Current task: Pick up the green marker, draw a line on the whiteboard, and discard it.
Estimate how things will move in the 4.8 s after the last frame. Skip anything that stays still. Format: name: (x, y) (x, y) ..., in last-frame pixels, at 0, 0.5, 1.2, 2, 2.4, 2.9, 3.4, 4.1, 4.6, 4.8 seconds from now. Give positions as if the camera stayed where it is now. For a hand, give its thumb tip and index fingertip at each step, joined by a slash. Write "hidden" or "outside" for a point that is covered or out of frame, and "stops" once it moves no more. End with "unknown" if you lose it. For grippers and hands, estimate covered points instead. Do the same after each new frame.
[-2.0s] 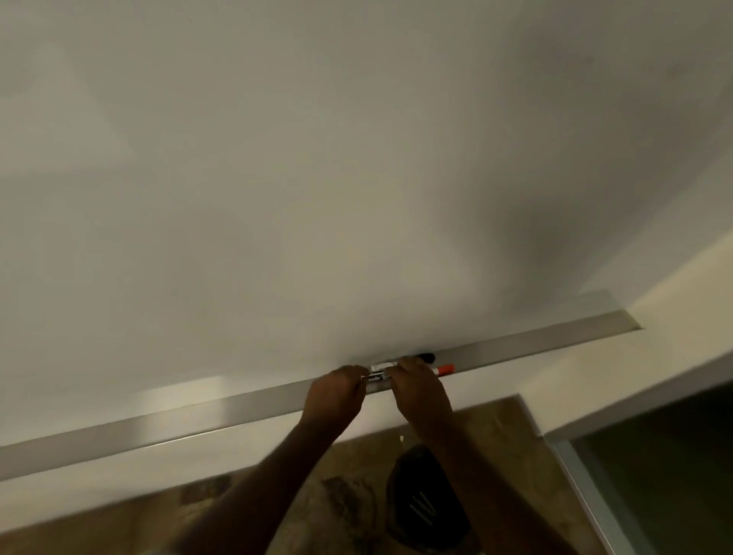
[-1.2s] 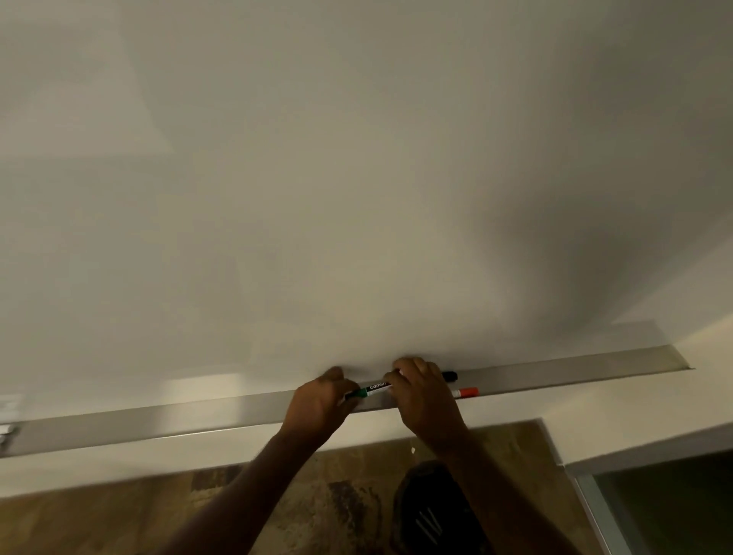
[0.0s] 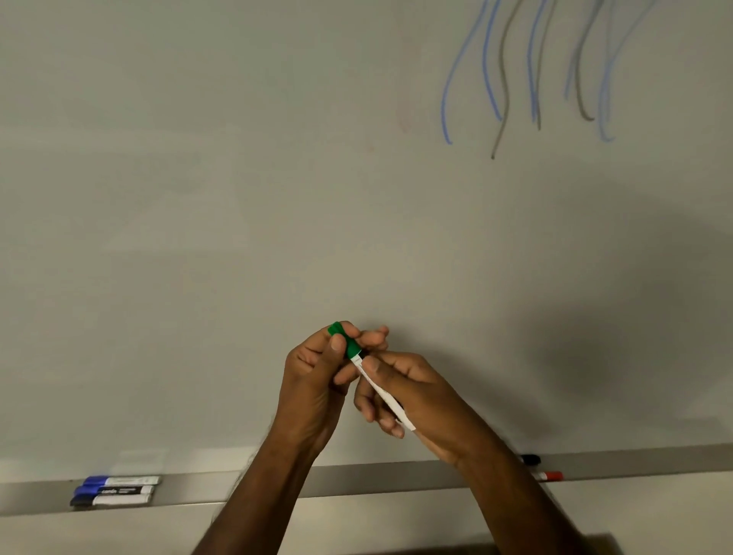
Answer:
green marker: (373, 380) (355, 355) (404, 353) outside outside outside outside outside outside (396, 73)
green marker cap: (342, 338) (320, 325) (274, 267) outside outside outside outside outside outside outside
left hand: (345, 324)/(361, 325) (325, 325)/(342, 318) (276, 257)/(297, 262) outside outside outside outside outside outside outside
right hand: (366, 354)/(340, 374) (347, 354)/(346, 333) (400, 343)/(377, 307) outside outside outside outside outside outside (376, 58)/(388, 55)

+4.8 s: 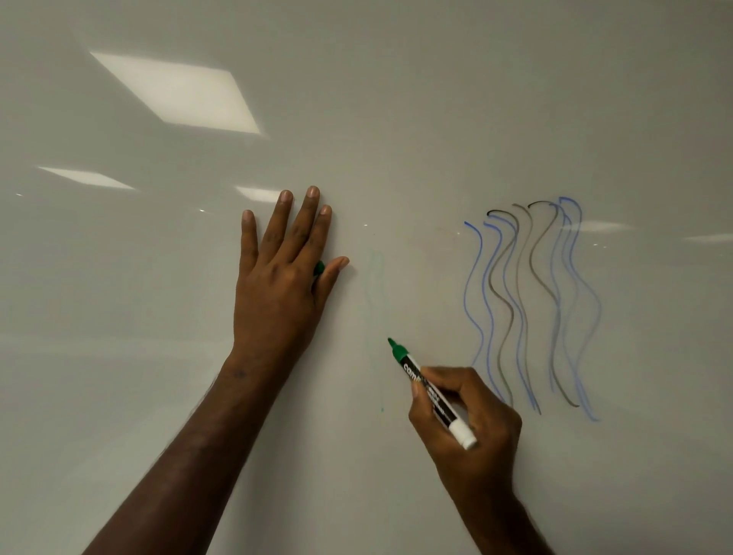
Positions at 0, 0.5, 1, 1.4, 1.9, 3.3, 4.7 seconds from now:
green marker: (433, 394) (464, 363) (432, 363) (464, 497) (501, 540) (424, 548) outside
green marker cap: (318, 268) (319, 269) (317, 272) (316, 277) (293, 486) (347, 526) outside
left hand: (338, 255)/(317, 205) (338, 254)/(317, 205) (339, 258)/(318, 207) (339, 262)/(320, 212) (264, 444)/(346, 406) (327, 477)/(394, 430) outside
right hand: (419, 385)/(425, 379) (448, 356)/(456, 349) (420, 353)/(428, 350) (445, 486)/(449, 472) (486, 553)/(484, 511) (416, 546)/(409, 543) outside

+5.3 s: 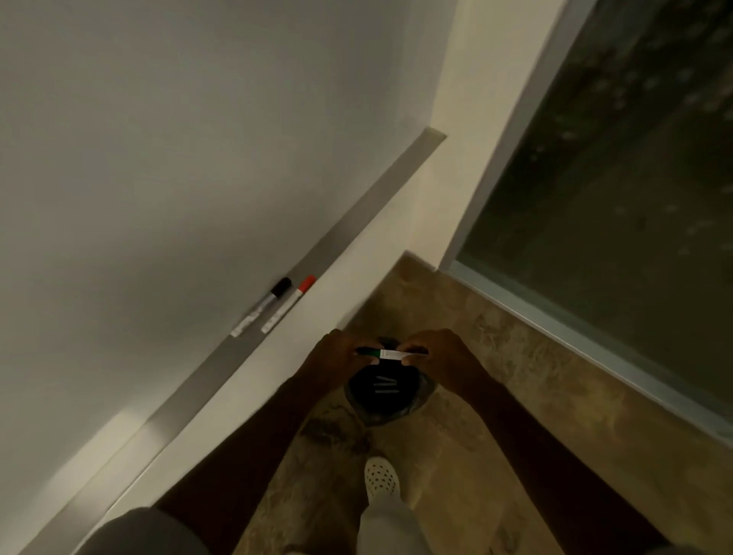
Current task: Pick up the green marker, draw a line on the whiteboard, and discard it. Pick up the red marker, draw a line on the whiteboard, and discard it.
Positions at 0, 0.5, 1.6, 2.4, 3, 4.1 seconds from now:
green marker cap: (368, 351) (385, 364) hidden hidden hidden hidden
left hand: (375, 361)/(381, 347) (387, 366)/(387, 364) (379, 379)/(376, 366) (379, 367)/(365, 343) (379, 367)/(358, 342) (266, 342)/(260, 327)
right hand: (405, 358)/(398, 351) (407, 367)/(406, 364) (388, 380)/(389, 371) (385, 366)/(406, 340) (382, 367)/(402, 338) (302, 290)/(295, 274)

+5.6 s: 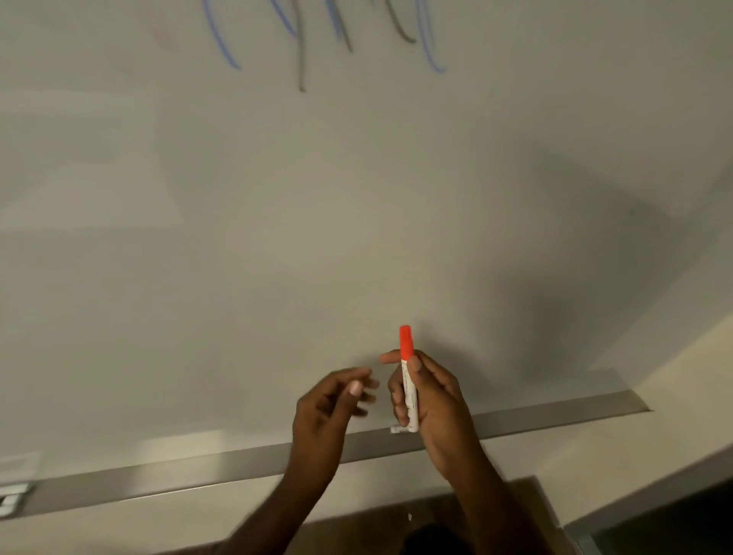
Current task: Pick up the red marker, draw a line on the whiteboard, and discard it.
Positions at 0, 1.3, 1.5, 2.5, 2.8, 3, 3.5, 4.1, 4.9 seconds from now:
red marker: (409, 380) (260, 322) (274, 320) (340, 94) outside outside outside outside (261, 155)
red marker cap: (405, 341) (224, 281) (151, 252) outside outside outside outside outside outside
left hand: (360, 379)/(370, 372) (116, 287)/(154, 287) (48, 257)/(86, 256) outside unknown
right hand: (406, 353)/(382, 364) (141, 314)/(144, 359) (162, 321)/(176, 352) outside unknown

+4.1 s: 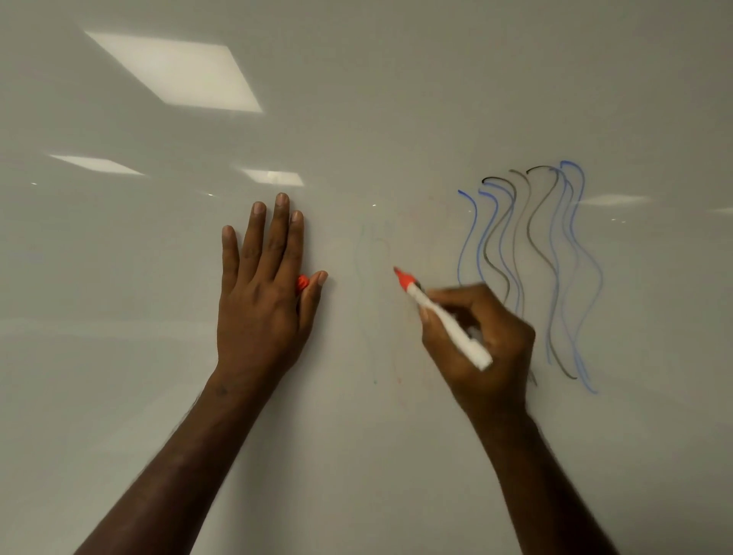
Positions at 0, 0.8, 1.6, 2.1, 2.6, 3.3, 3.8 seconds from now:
red marker: (444, 319) (425, 426) (412, 299) (448, 416) (475, 452) (428, 544) (399, 527)
red marker cap: (302, 283) (302, 284) (304, 283) (302, 285) (282, 427) (327, 502) (341, 514)
left hand: (315, 267)/(290, 212) (317, 269)/(290, 213) (316, 269)/(291, 213) (319, 270)/(294, 215) (264, 388)/(327, 344) (304, 473)/(347, 409) (321, 473)/(387, 437)
right hand: (428, 309)/(432, 304) (412, 408)/(414, 410) (399, 287)/(403, 285) (433, 400)/(435, 395) (466, 443)/(464, 437) (422, 523)/(415, 513) (398, 517)/(389, 505)

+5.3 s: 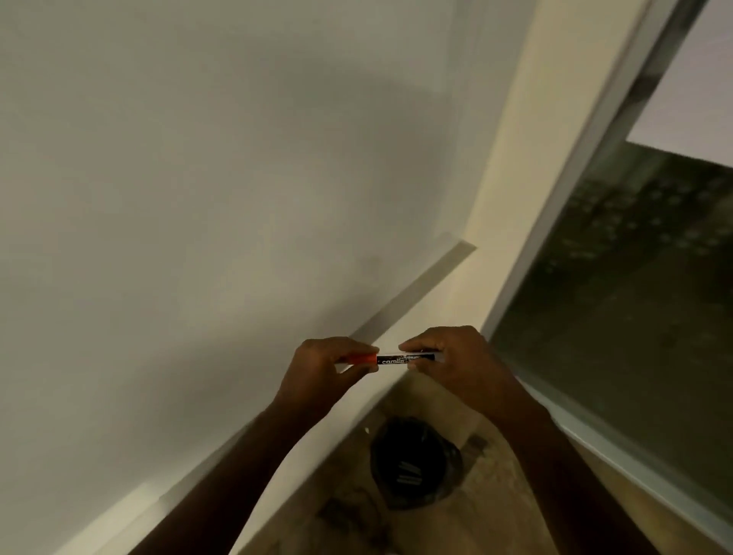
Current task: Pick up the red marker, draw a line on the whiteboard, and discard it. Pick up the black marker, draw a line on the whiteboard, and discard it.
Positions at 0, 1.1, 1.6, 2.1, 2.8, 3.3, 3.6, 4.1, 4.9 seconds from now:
red marker: (392, 359) (424, 443) (414, 465) (410, 443) hidden hidden hidden hidden hidden
red marker cap: (361, 359) (413, 441) (405, 463) hidden hidden hidden hidden hidden hidden
black marker: hidden (323, 357) (323, 357) (323, 357) (323, 357) (323, 357) (327, 357) (325, 365) (309, 343)
left hand: (374, 367)/(375, 351) (419, 443)/(417, 440) (410, 462)/(408, 458) (412, 450)/(403, 430) (403, 426)/(393, 412) (360, 398)/(352, 381) (324, 380)/(321, 364) (312, 404)/(307, 390) (298, 349)/(295, 346)
right hand: (407, 358)/(398, 346) (434, 458)/(431, 449) (423, 476)/(420, 470) (415, 454)/(426, 437) (405, 428)/(418, 403) (358, 366)/(356, 343) (347, 354)/(338, 341) (348, 360)/(339, 352) (306, 333)/(301, 318)

